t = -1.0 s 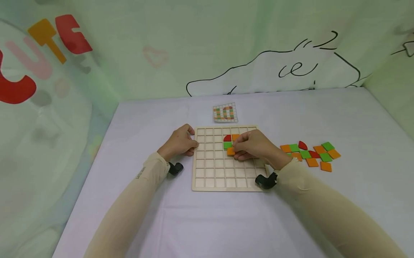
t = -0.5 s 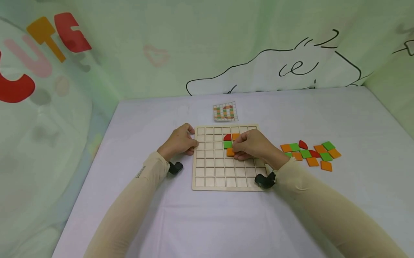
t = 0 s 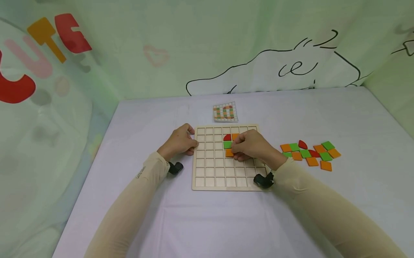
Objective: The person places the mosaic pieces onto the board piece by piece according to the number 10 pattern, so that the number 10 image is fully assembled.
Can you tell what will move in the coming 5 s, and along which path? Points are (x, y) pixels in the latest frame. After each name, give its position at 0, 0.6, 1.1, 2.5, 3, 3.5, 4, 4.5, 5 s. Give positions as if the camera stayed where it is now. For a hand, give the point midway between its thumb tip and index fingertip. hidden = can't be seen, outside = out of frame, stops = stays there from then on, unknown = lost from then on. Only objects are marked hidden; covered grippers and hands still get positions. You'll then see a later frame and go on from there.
green square tile: (327, 145) (327, 145) (327, 145) (327, 148) (293, 142) (258, 157) (250, 160) stops
right hand: (240, 150) (241, 150) (259, 142) (334, 143) (303, 138) (270, 153) (260, 158) stops

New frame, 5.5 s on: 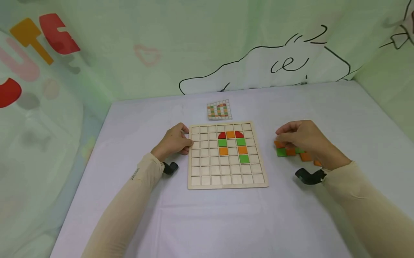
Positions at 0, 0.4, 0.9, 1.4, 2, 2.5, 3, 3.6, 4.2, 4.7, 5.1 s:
red quarter-circle tile: (296, 140) (296, 140) (295, 139) (294, 140) (294, 140) (286, 139) (260, 158) (247, 168) stops
right hand: (284, 136) (304, 137) (304, 141) (302, 139) (301, 140) (295, 135) (270, 153) (258, 164) (257, 165) (256, 166) (261, 161)

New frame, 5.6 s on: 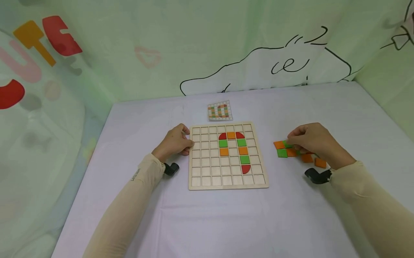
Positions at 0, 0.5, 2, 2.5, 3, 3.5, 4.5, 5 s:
green square tile: (287, 144) (285, 144) (262, 150) (235, 156) (227, 159) stops
right hand: (294, 141) (295, 145) (273, 147) (246, 153) (238, 155) (236, 156) (268, 142) (281, 145)

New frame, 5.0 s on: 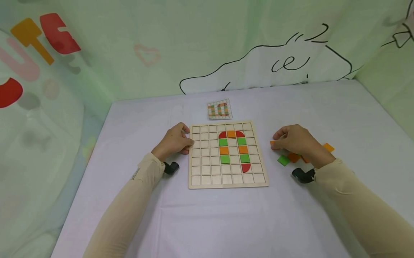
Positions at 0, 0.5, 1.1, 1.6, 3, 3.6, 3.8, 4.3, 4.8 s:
red quarter-circle tile: (308, 149) (308, 149) (308, 148) (296, 143) (230, 164) (229, 166) (229, 169) (227, 168) (226, 166)
right hand: (282, 144) (305, 141) (316, 151) (302, 145) (242, 163) (239, 163) stops

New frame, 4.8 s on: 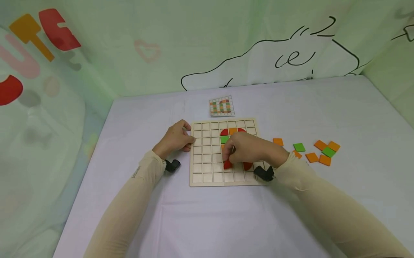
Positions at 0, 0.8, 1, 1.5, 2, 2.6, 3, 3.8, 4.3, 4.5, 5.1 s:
right hand: (239, 161) (234, 163) (233, 165) (234, 166) (234, 162) (235, 165) (231, 167) (238, 165) (273, 143) (294, 140) (288, 144)

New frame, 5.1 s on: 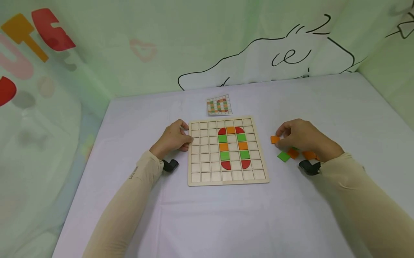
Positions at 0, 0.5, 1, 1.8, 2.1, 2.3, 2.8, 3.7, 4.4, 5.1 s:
orange square tile: (275, 140) (273, 139) (264, 133) (239, 161) (237, 164) stops
orange square tile: (317, 142) (317, 142) (317, 142) (317, 142) (317, 142) (317, 142) (317, 142) (317, 142) (314, 137) (250, 123)
right hand: (285, 142) (284, 140) (275, 133) (250, 159) (247, 161) (247, 162) (249, 161) (323, 138) (320, 140) (260, 120)

